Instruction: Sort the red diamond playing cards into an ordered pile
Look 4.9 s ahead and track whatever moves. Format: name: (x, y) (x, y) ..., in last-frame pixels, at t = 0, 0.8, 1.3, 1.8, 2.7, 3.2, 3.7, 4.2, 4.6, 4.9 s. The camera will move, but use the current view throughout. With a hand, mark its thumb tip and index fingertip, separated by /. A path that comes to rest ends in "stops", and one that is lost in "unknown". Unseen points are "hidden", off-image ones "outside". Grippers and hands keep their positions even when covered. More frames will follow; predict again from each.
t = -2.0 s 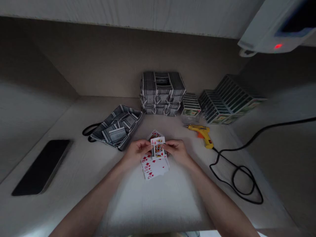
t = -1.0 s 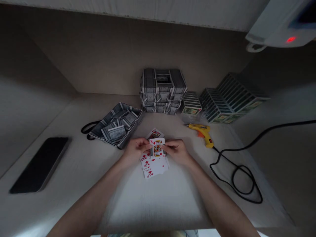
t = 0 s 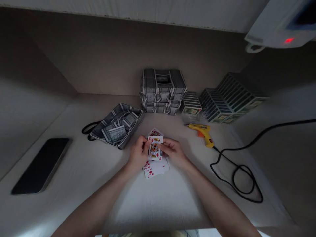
left hand: (150, 142)/(149, 146) (147, 139)/(147, 146) (149, 141)/(150, 142) (150, 141)/(151, 142) (150, 141)/(149, 144) (151, 140)/(151, 143) (151, 141)/(152, 142) (153, 142)/(152, 141) (152, 140)/(150, 141) (152, 141)/(151, 136)
right hand: (159, 146)/(155, 143) (157, 146)/(159, 146) (158, 145)/(159, 146) (158, 145)/(160, 146) (155, 148)/(159, 149) (157, 146)/(161, 147) (158, 144)/(162, 146) (161, 141)/(160, 141) (162, 141)/(157, 138) (161, 141)/(157, 139)

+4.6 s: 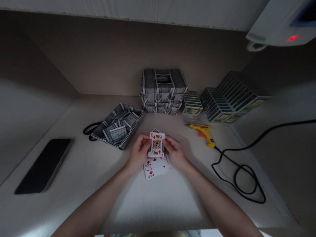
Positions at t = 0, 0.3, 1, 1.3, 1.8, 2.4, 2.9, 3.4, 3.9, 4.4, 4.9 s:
folded king of diamonds cards: (157, 145) (156, 146) (157, 147) (158, 147) (158, 147) (158, 148) (157, 148) (157, 149) (158, 149) (155, 152) (155, 152)
right hand: (162, 141)/(158, 138) (162, 141)/(157, 139) (162, 141)/(159, 140) (162, 141)/(159, 140) (162, 141)/(160, 141) (163, 141)/(161, 140) (162, 142)/(160, 139) (162, 142)/(159, 139) (163, 141)/(162, 141) (161, 144)/(162, 144) (163, 144)/(162, 144)

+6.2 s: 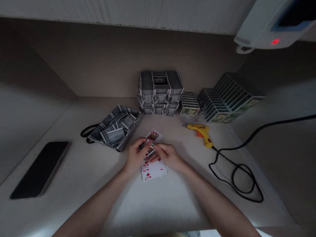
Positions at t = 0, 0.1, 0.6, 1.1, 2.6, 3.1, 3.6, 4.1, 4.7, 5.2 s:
folded king of diamonds cards: (149, 150) (149, 150) (149, 151) (149, 151) (149, 151) (149, 150) (149, 150) (150, 143) (153, 146) (154, 142)
right hand: (153, 147)/(148, 151) (153, 147)/(149, 152) (154, 147)/(151, 155) (152, 148)/(150, 155) (153, 146)/(154, 153) (153, 147)/(151, 152) (153, 146)/(151, 152) (158, 142)/(160, 143) (159, 142)/(158, 141) (159, 142)/(159, 137)

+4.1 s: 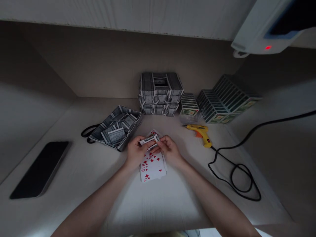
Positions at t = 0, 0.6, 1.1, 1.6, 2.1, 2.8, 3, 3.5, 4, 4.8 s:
folded king of diamonds cards: (151, 143) (153, 145) (154, 141) (154, 145) (154, 149) (154, 151) (153, 152) (154, 155) (154, 147) (151, 152)
left hand: (153, 142)/(149, 143) (157, 145)/(154, 141) (151, 141)/(152, 139) (149, 141)/(153, 137) (151, 142)/(153, 143) (148, 144)/(151, 145) (147, 145)/(151, 146) (148, 148)/(152, 150) (153, 145)/(154, 138) (151, 142)/(154, 145)
right hand: (158, 142)/(160, 143) (159, 142)/(159, 141) (159, 142)/(159, 137) (159, 141)/(158, 143) (158, 142)/(157, 142) (158, 145)/(158, 145) (159, 145)/(155, 141) (156, 144)/(151, 156) (160, 141)/(153, 144) (153, 149)/(148, 151)

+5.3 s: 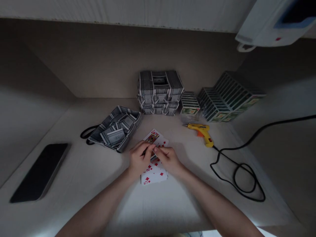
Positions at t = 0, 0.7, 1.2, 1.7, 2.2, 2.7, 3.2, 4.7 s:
folded king of diamonds cards: (152, 154) (153, 154) (156, 149) (157, 150) (157, 149) (160, 147) (156, 141) (153, 155)
left hand: (153, 147)/(154, 150) (151, 147)/(154, 146) (153, 148)/(157, 145) (154, 151)/(159, 145) (154, 151)/(158, 146) (153, 148)/(155, 146) (154, 146)/(150, 138) (151, 149)/(159, 144)
right hand: (155, 149)/(162, 160) (155, 149)/(151, 156) (161, 151)/(154, 147) (159, 148)/(154, 147) (159, 150)/(156, 151) (157, 147)/(157, 143) (161, 146)/(158, 140) (154, 155)/(153, 145)

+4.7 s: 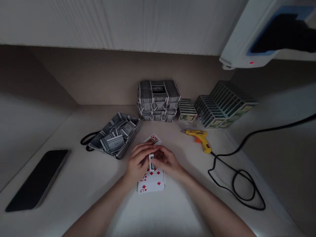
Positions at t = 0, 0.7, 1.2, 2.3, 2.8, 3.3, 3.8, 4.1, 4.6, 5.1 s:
folded king of diamonds cards: (152, 161) (162, 150) (162, 148) (155, 156) (156, 155) (156, 155) (157, 157) (159, 157) (166, 145) (161, 153)
left hand: (150, 155)/(157, 150) (141, 148)/(144, 144) (152, 154)/(149, 150) (153, 163)/(153, 162) (156, 163)/(154, 162) (156, 162)/(155, 163) (160, 168)/(157, 167) (160, 170)/(158, 170) (153, 161)/(155, 159) (157, 161)/(155, 146)
right hand: (153, 161)/(152, 151) (164, 146)/(160, 146) (167, 144)/(164, 145) (154, 153)/(156, 148) (156, 153)/(155, 151) (155, 154)/(154, 151) (156, 160)/(153, 151) (156, 160)/(154, 153) (158, 153)/(166, 140) (157, 158)/(157, 143)

